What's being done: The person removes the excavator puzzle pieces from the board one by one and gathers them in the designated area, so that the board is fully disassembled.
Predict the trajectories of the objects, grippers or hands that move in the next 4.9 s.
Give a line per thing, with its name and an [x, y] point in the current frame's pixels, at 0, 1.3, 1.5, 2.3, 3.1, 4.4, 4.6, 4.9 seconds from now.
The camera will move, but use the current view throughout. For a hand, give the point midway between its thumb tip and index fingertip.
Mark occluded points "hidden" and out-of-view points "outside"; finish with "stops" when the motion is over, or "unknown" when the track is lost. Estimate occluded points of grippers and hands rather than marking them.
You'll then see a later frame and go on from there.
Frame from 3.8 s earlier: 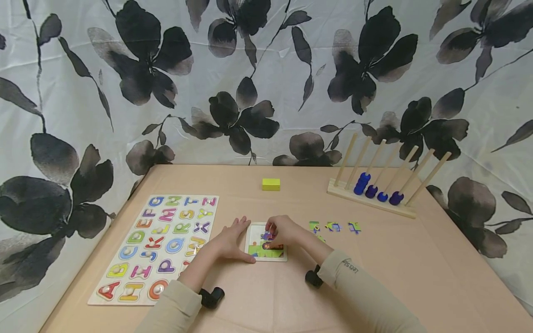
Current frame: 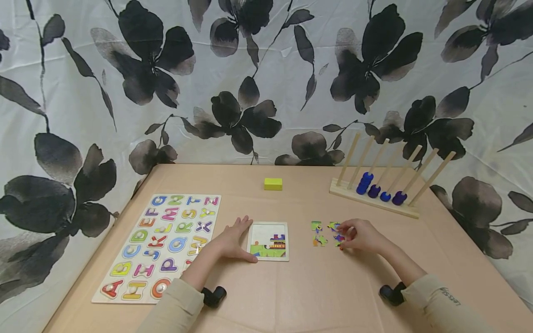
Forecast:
purple and blue jigsaw piece: [279, 238] [279, 238] [279, 238] [279, 238] [278, 237] [297, 235] [309, 232] [330, 231]
right hand: [338, 240] [284, 236] [280, 238] [275, 243] [275, 242] [299, 239] [311, 237] [332, 236]

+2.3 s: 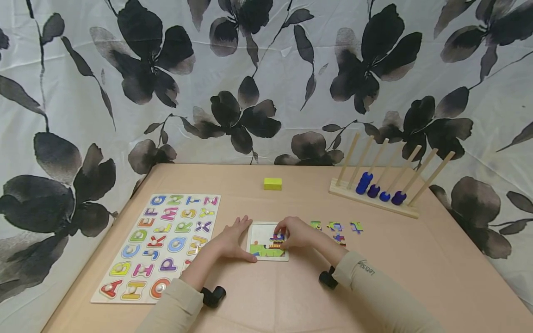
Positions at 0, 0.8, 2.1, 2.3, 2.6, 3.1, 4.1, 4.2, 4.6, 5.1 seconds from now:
purple and blue jigsaw piece: [278, 238] [278, 237] [297, 235] [309, 232] [330, 231] [355, 232] [362, 239] [362, 239] [362, 238] hidden
right hand: [275, 243] [275, 242] [298, 239] [310, 237] [332, 235] [356, 235] [366, 244] [366, 244] [363, 242] [346, 238]

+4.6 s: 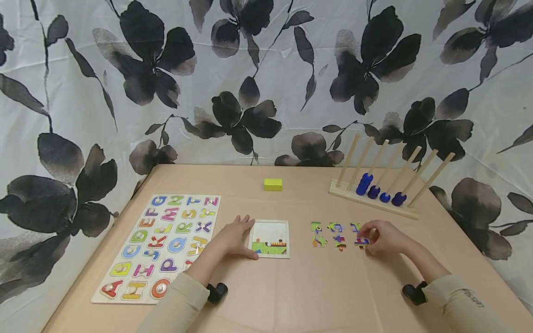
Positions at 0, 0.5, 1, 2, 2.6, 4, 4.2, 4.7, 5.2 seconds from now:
green jigsaw corner piece with blue patch: [257, 248] [257, 248] [257, 248] [257, 248] [258, 246] [259, 243] [262, 244] [276, 247] [297, 250]
right hand: [363, 245] [346, 241] [323, 238] [273, 240] [258, 247] [260, 246] [262, 246] [276, 249] [297, 253]

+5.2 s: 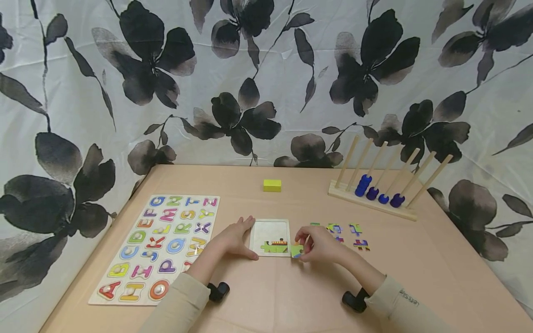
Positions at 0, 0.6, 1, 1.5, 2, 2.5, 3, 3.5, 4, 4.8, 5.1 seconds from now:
green jigsaw corner piece with blue patch: [297, 251] [319, 260] [320, 260] stops
right hand: [297, 254] [320, 261] [320, 263] [318, 262] [303, 257] [286, 251] [275, 250] stops

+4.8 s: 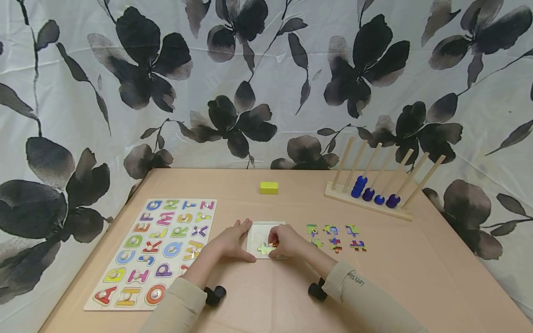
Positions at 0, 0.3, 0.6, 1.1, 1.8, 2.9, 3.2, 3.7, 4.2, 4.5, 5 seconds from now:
green jigsaw edge piece with tabs: [266, 249] [265, 249] [265, 249] [264, 249] [270, 246] [322, 250] [335, 259] [340, 263] stops
right hand: [268, 253] [268, 252] [268, 252] [270, 249] [275, 246] [329, 251] [341, 259] [347, 265] [346, 263] [343, 261] [322, 254]

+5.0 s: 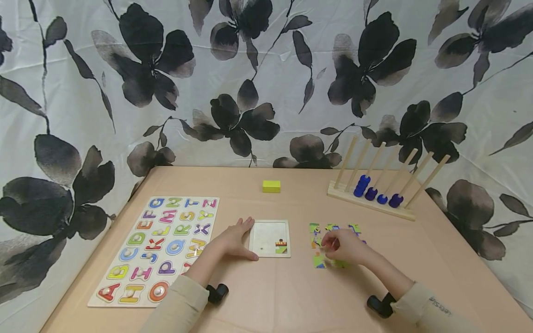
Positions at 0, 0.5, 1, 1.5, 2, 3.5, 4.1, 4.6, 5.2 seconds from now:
green and red jigsaw corner piece: [281, 247] [281, 247] [281, 247] [280, 247] [280, 247] [284, 246] [308, 244] [337, 247] [363, 254]
right hand: [325, 253] [296, 249] [281, 247] [279, 249] [280, 249] [283, 248] [308, 247] [336, 249] [362, 258]

